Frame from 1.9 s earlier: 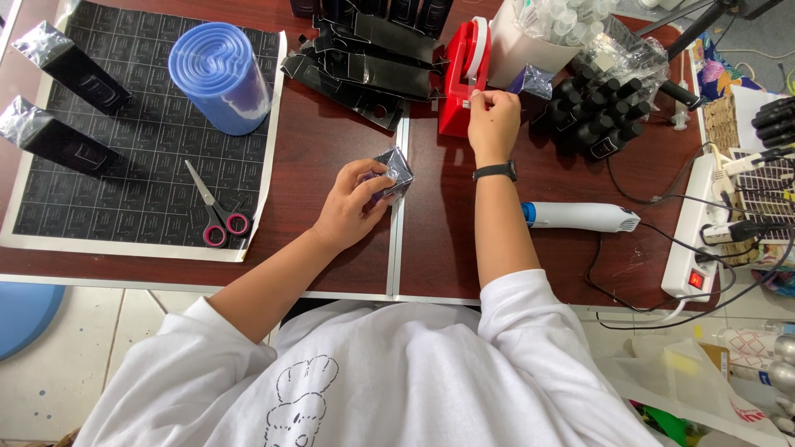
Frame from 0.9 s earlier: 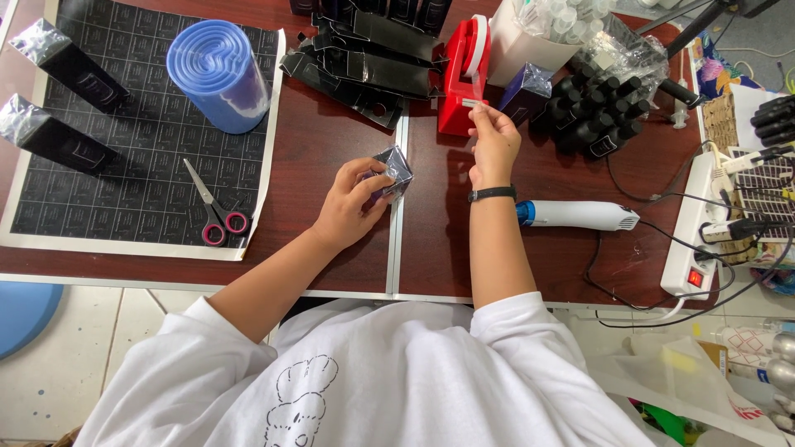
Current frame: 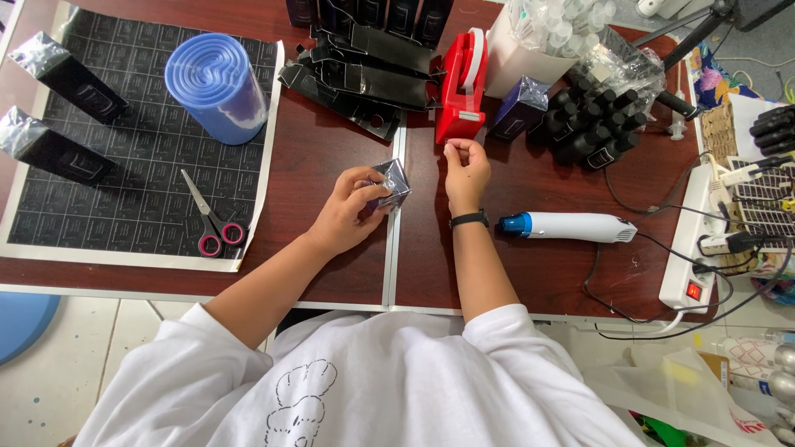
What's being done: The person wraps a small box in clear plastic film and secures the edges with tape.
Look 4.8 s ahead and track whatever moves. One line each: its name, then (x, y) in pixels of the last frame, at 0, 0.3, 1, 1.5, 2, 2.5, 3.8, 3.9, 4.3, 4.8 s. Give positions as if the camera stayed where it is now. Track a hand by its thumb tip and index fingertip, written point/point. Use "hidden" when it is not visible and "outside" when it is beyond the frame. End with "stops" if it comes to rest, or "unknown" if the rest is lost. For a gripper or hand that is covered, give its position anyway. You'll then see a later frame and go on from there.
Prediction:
small black box wrapped in clear film: (386, 186) (394, 182) (420, 173) (424, 173) (429, 175) (427, 175) (431, 176) (431, 176) (431, 180) (431, 190)
strip of clear tape: (450, 148) (449, 146) (504, 112) (510, 129) (467, 163) (448, 164) (450, 166) (449, 166) (456, 169) (448, 181)
left hand: (387, 205)/(389, 191) (389, 199)/(397, 189) (401, 198)/(409, 197) (402, 194)/(413, 197) (405, 191)/(422, 198) (408, 195)/(425, 201) (410, 189)/(429, 199) (407, 189)/(428, 202) (409, 191)/(426, 205) (409, 204)/(432, 214)
right hand: (450, 147)/(451, 142) (450, 147)/(457, 140) (521, 102)/(523, 106) (519, 129)/(526, 130) (468, 187)/(470, 139) (445, 189)/(461, 144) (434, 191)/(475, 147) (436, 189)/(477, 150) (435, 195)/(480, 150) (445, 201)/(451, 167)

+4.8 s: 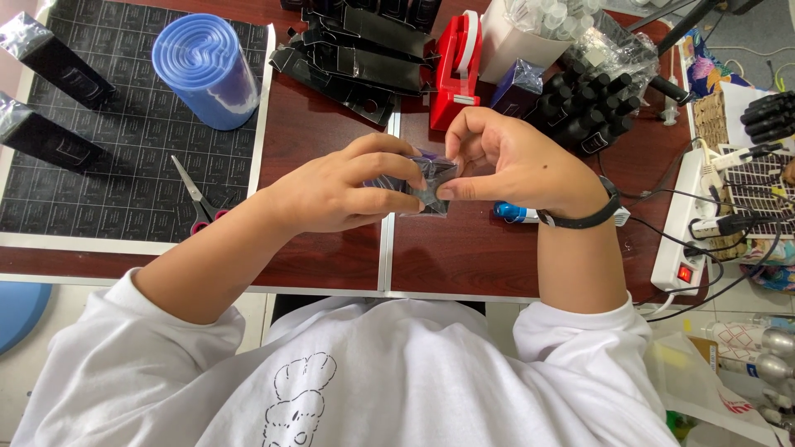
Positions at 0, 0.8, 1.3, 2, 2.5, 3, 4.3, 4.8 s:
small black box wrapped in clear film: (425, 183) (419, 170) (410, 145) (412, 150) (401, 152) (408, 143) (417, 136) (419, 136)
left hand: (404, 196)/(426, 207) (403, 188)/(419, 177) (414, 178)/(407, 112) (331, 133)/(369, 142) (385, 163)/(399, 129) (402, 157)/(399, 126) (410, 177)/(402, 115) (408, 165)/(403, 112)
right hand: (439, 194)/(445, 159) (401, 236)/(406, 136) (402, 172)/(422, 122) (423, 160)/(449, 111) (421, 153)/(436, 111) (421, 152)/(439, 106) (448, 131)/(447, 110) (447, 134)/(451, 110)

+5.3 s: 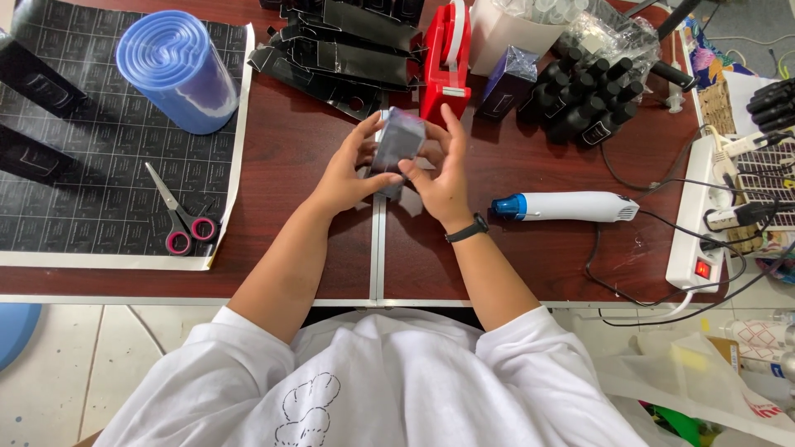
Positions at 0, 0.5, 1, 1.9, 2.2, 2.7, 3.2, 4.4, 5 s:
small black box wrapped in clear film: (397, 149) (400, 157) (419, 168) (416, 173) (380, 137) (353, 127) (336, 164) (336, 181) (338, 184)
white heat gun with blue nozzle: (565, 206) (565, 206) (561, 194) (588, 217) (575, 179) (572, 196) (552, 221) (557, 185) (548, 172)
left hand: (400, 180)/(379, 115) (405, 187)/(392, 140) (423, 201)/(407, 156) (422, 203)/(410, 164) (391, 150)/(377, 123) (363, 133)/(355, 105) (329, 157)/(330, 141) (329, 165)/(331, 149) (331, 167)/(334, 156)
right hand: (403, 160)/(450, 108) (444, 162)/(457, 127) (629, 183)/(614, 219) (677, 208)/(651, 191) (666, 171)/(645, 150) (663, 184)/(633, 171) (606, 201)/(588, 200) (575, 190)/(581, 177) (561, 179)/(572, 167)

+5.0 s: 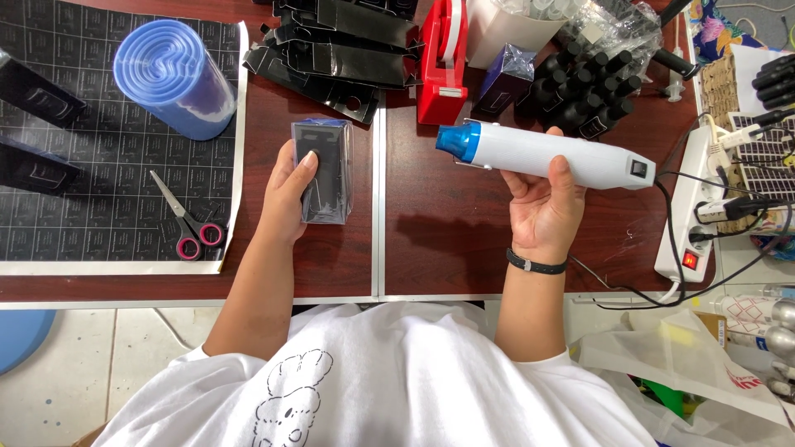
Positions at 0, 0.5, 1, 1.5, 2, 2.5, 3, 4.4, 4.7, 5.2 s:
white heat gun with blue nozzle: (547, 155) (541, 154) (536, 153) (536, 153) (535, 159) (529, 161) (528, 157) (517, 139) (512, 137) (515, 149)
right hand: (561, 160)/(574, 147) (551, 158)/(568, 143) (545, 157)/(565, 142) (550, 157)/(568, 141) (550, 162)/(567, 144) (538, 167)/(560, 146) (539, 160)/(560, 140) (522, 142)/(547, 126) (523, 140)/(544, 120) (520, 153)/(545, 132)

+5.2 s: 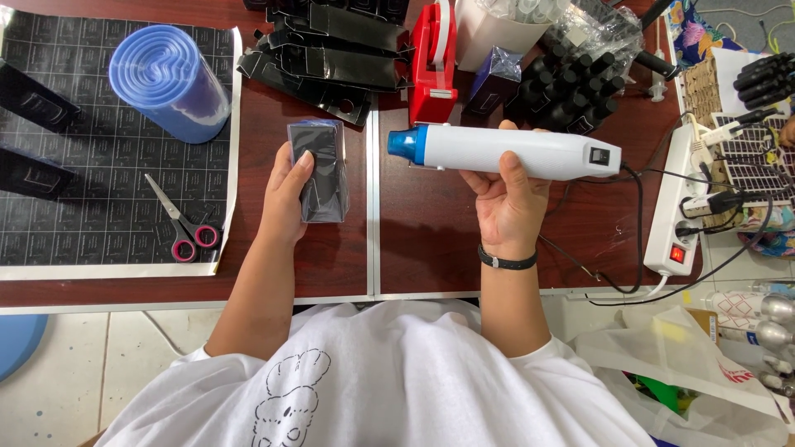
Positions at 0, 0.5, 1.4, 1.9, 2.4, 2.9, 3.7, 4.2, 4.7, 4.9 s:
small black box wrapped in clear film: (317, 171) (316, 163) (305, 150) (306, 147) (305, 146) (306, 147) (309, 148) (322, 157) (322, 159) (312, 154)
white heat gun with blue nozzle: (504, 151) (505, 161) (497, 169) (493, 176) (493, 177) (500, 175) (505, 177) (511, 137) (517, 140) (521, 162)
left hand: (307, 154)/(312, 143) (306, 144)/(314, 132) (289, 134)/(294, 125) (294, 128)/(299, 122) (288, 127)/(298, 120) (292, 127)/(300, 127) (293, 130)/(302, 133) (309, 139)/(317, 140) (309, 143)/(315, 141) (297, 135)/(308, 134)
right hand: (510, 156)/(534, 136) (512, 164)/(532, 145) (504, 175)/(527, 151) (496, 183)/(523, 157) (499, 183)/(522, 159) (502, 180)/(525, 158) (502, 184)/(531, 161) (513, 141)/(539, 122) (514, 143)/(545, 123) (520, 166)/(548, 145)

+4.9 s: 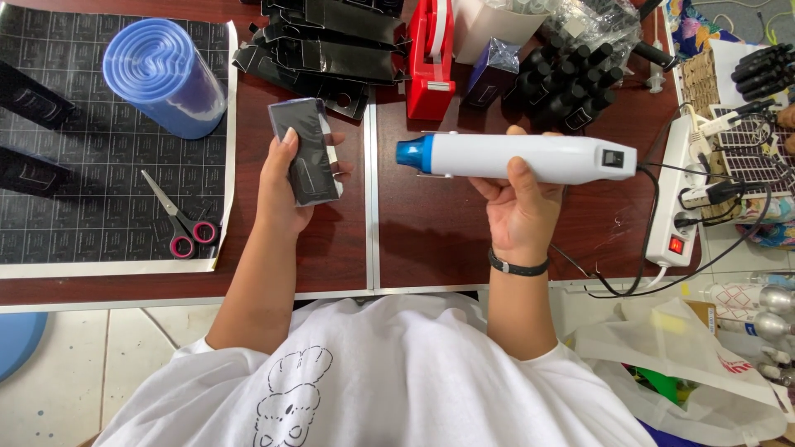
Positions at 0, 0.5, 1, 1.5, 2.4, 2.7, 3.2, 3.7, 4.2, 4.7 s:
small black box wrapped in clear film: (307, 151) (310, 154) (305, 156) (310, 161) (312, 167) (314, 167) (313, 167) (313, 167) (309, 161) (304, 159)
white heat gun with blue nozzle: (517, 156) (549, 161) (531, 146) (521, 127) (516, 127) (508, 129) (504, 135) (507, 131) (501, 143) (489, 154)
left hand: (291, 133)/(302, 132) (288, 136)/(301, 131) (290, 141)/(295, 128) (298, 150)/(302, 135) (293, 151)/(300, 139) (298, 152)/(304, 138) (298, 153)/(304, 139) (298, 151)/(304, 139) (292, 146)/(300, 136) (285, 142)/(293, 134)
right hand: (516, 161)/(544, 140) (558, 163)/(576, 152) (542, 148)/(559, 139) (528, 127)/(546, 122) (522, 128)/(540, 122) (511, 129)/(534, 118) (511, 137)/(530, 120) (516, 134)/(537, 119) (506, 147)/(531, 126) (498, 159)/(520, 133)

